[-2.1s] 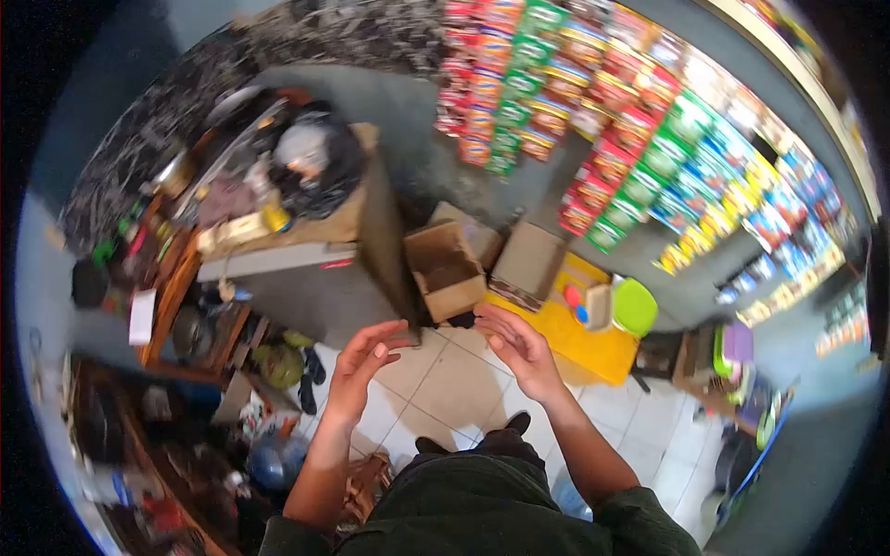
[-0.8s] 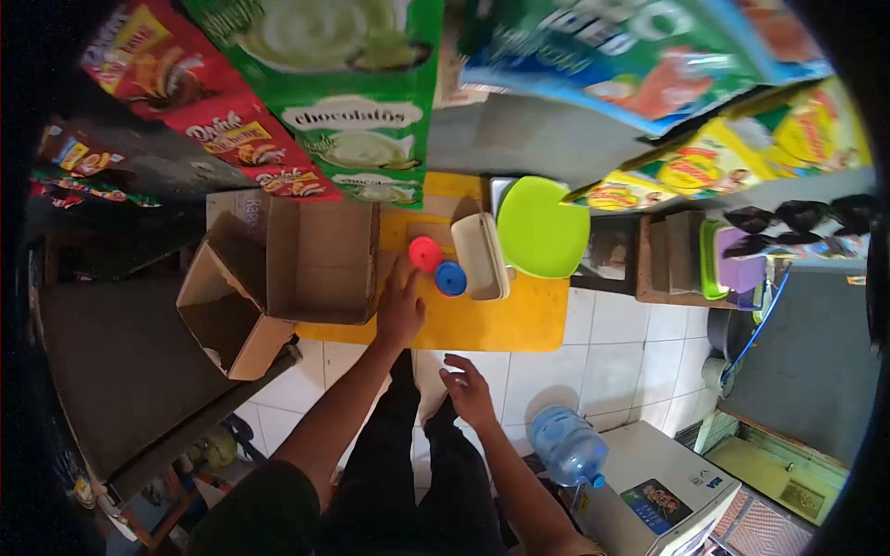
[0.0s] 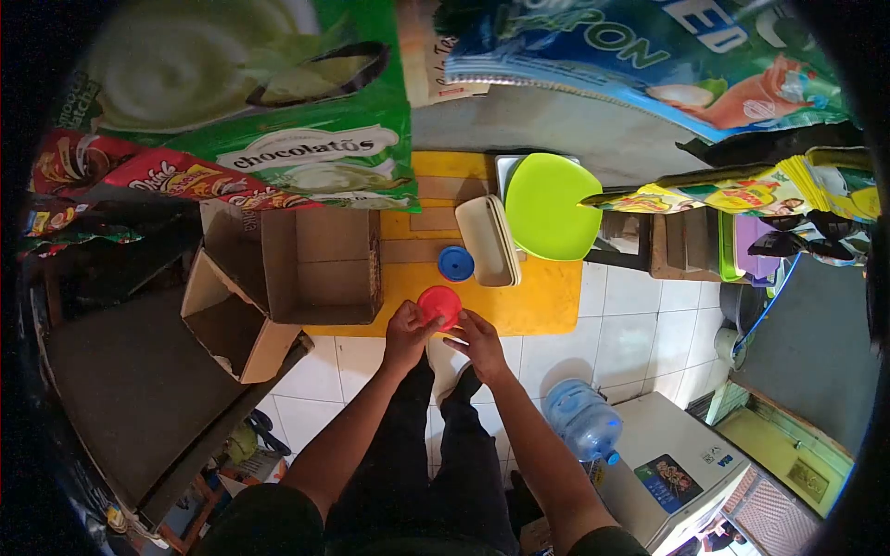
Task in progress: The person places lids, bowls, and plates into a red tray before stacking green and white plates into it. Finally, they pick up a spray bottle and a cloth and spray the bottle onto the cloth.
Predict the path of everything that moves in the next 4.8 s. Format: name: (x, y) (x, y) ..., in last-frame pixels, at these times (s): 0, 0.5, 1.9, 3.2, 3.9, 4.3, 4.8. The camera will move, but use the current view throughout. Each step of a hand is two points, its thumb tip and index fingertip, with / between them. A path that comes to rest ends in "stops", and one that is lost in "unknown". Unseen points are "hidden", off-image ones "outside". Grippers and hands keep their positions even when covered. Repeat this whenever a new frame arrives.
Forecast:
red round lid: (439, 306) (449, 305) outside outside outside outside outside
left hand: (439, 315)/(419, 323) (442, 307)/(437, 296) unknown
right hand: (461, 313)/(452, 309) (467, 316)/(460, 316) outside outside outside outside outside

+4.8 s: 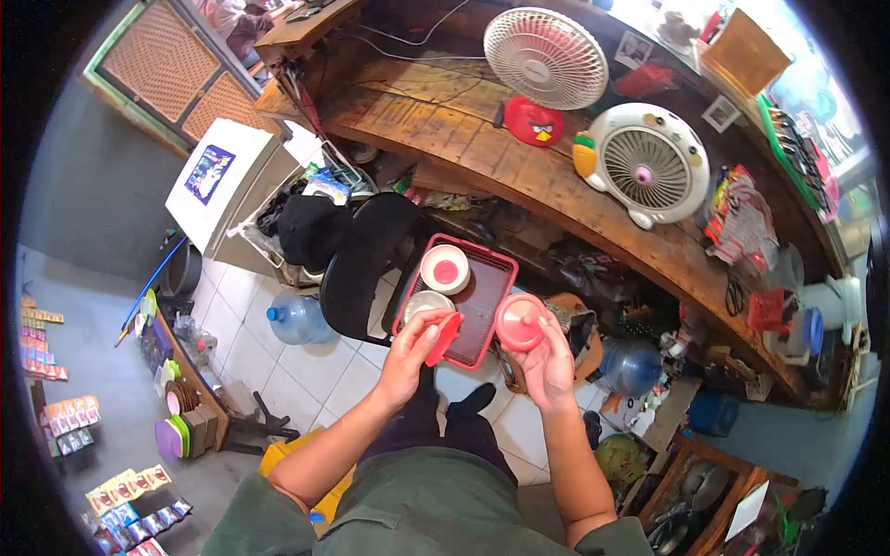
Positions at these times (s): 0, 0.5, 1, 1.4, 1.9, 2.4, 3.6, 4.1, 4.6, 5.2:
red round lid: (444, 338) (443, 288) (450, 270) (444, 264) hidden hidden hidden hidden hidden hidden
pinkish-red round lid with knob: (521, 321) (497, 308) (469, 295) (462, 290) (444, 266) stops
left hand: (435, 325)/(453, 312) (453, 294)/(444, 280) (449, 282)/(449, 267) (445, 274)/(445, 260) (417, 294)/(417, 285) (425, 289)/(424, 280) (424, 289)/(424, 281) (422, 276)/(424, 269) (478, 285)/(486, 278) (606, 545)/(620, 535)
right hand: (545, 318)/(532, 303) (513, 303)/(507, 299) (481, 294)/(477, 291) (467, 287)/(470, 285) (445, 268)/(452, 255) (447, 275)/(448, 257) (451, 279)/(445, 268) (455, 286)/(461, 272) (537, 340)/(564, 319) outside

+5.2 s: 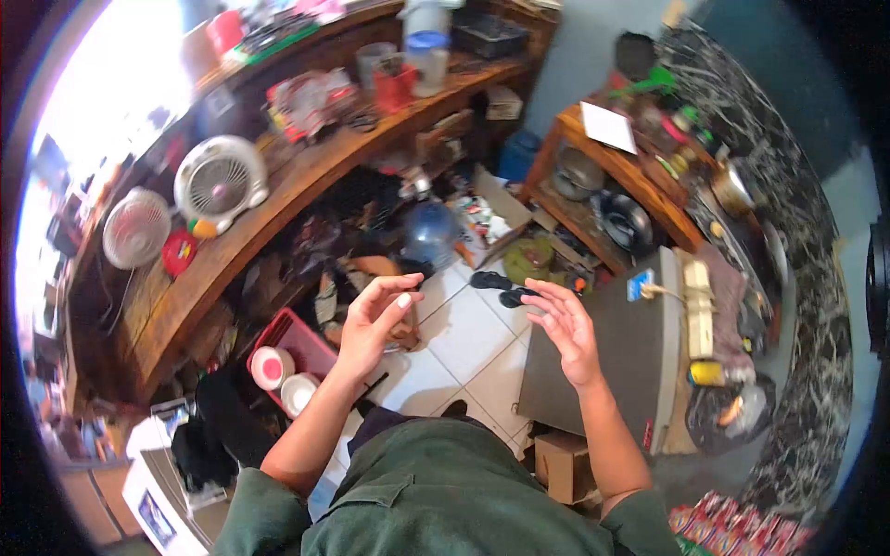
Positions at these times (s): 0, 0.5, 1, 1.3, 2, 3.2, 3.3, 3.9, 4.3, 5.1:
yellow round lid: hidden hidden hidden hidden hidden hidden hidden (503, 553) outside outside
left hand: (409, 299)/(414, 281) (541, 297)/(550, 282) (526, 283)/(536, 282) (578, 432)/(586, 428) outside outside outside (505, 547)/(509, 544) outside outside
right hand: (544, 318)/(539, 283) (628, 359)/(624, 337) (598, 398)/(604, 380) (574, 535)/(585, 522) outside outside outside outside outside outside

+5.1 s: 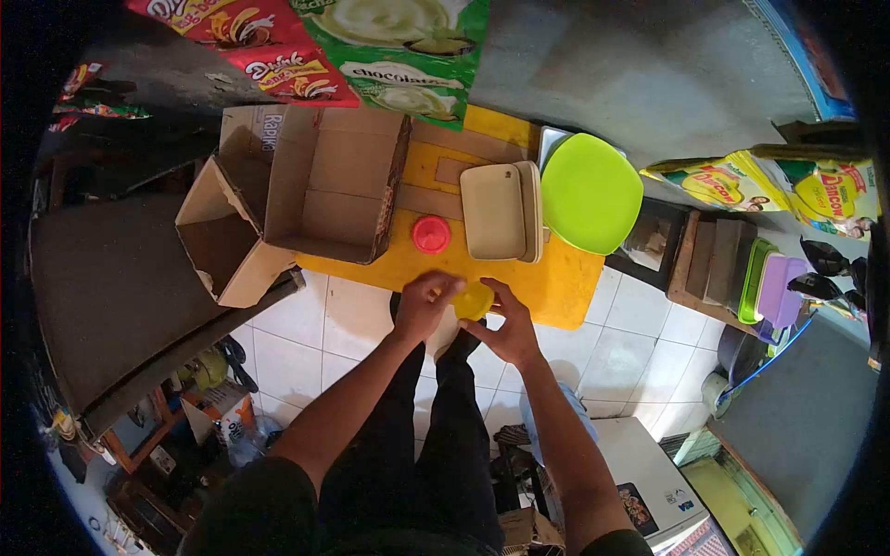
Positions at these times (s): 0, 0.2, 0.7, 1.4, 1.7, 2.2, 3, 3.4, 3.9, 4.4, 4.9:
blue round lid: hidden hidden (439, 230) (448, 260) (430, 353) outside hidden hidden hidden outside outside
yellow round lid: (473, 299) (495, 302) (508, 301) (517, 316) (579, 391) hidden hidden hidden hidden hidden outside
small red round lid: (431, 235) (437, 233) (430, 246) (434, 256) hidden hidden hidden hidden hidden hidden hidden
left hand: (463, 288)/(457, 278) (446, 249)/(437, 214) (440, 261)/(419, 222) (451, 265)/(437, 245) (416, 348)/(439, 328) outside unknown
right hand: (465, 324)/(483, 282) (494, 311)/(502, 293) (528, 300)/(514, 296) (537, 316)/(527, 312) (613, 368)/(573, 336) unknown

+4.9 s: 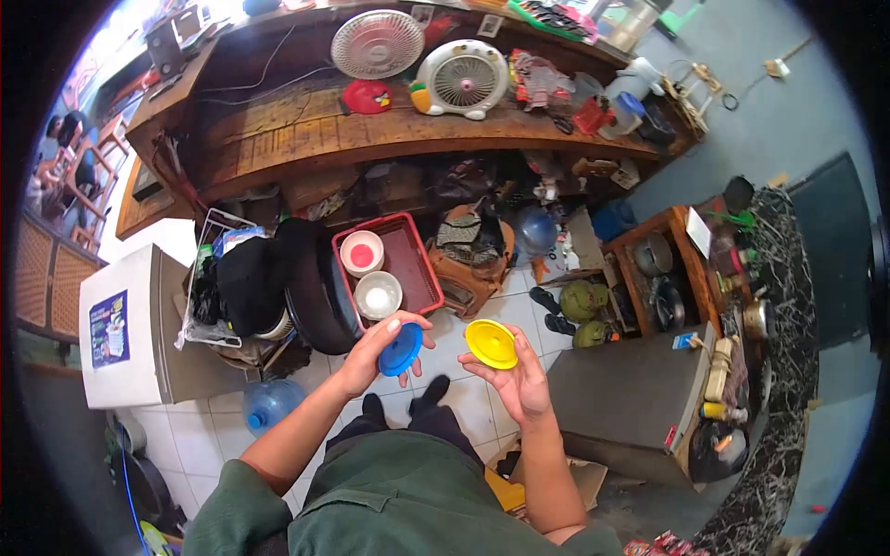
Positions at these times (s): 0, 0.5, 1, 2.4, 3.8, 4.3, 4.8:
blue round lid: (400, 349) (402, 277) hidden hidden hidden hidden hidden
yellow round lid: (492, 343) (462, 243) (424, 249) (362, 245) stops
small red round lid: hidden hidden (372, 256) (353, 243) hidden hidden hidden
left hand: (395, 319)/(427, 324) (407, 262)/(406, 259) (384, 258)/(364, 249) (357, 274)/(347, 265) (360, 263)/(353, 252) (410, 203)/(409, 187) (527, 234)/(528, 217)
right hand: (518, 336)/(494, 328) (477, 232)/(460, 234) (435, 238)/(420, 245) (363, 255)/(357, 240) (393, 253)/(394, 234) (477, 217)/(485, 202) (610, 290)/(613, 274)

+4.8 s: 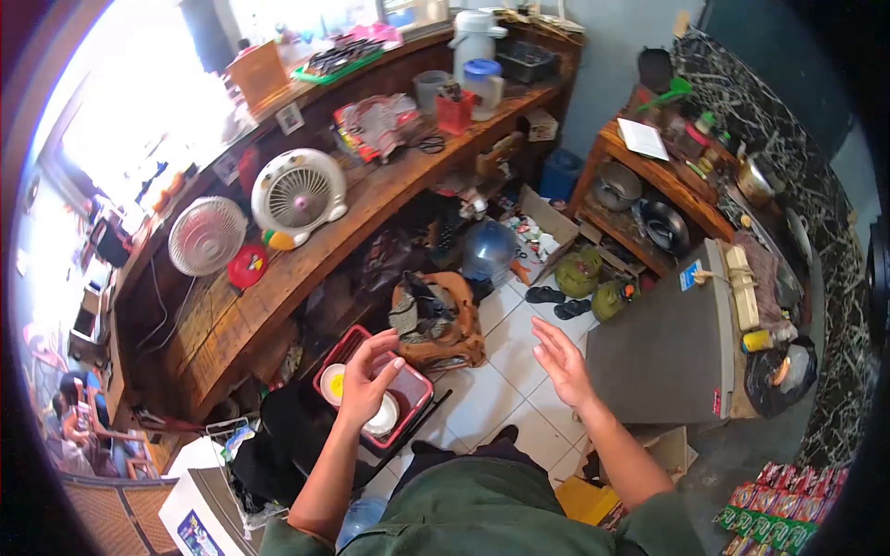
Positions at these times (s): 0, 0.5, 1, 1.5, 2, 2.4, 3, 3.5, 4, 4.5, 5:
left hand: (402, 363)/(397, 339) (595, 334)/(594, 309) (630, 303)/(638, 286) (666, 371)/(673, 369) (655, 516)/(662, 512) outside outside outside outside outside/(557, 555) outside
right hand: (536, 350)/(536, 319) (672, 357)/(672, 336) (709, 363)/(711, 350) (673, 451)/(688, 446) outside outside outside outside outside outside outside

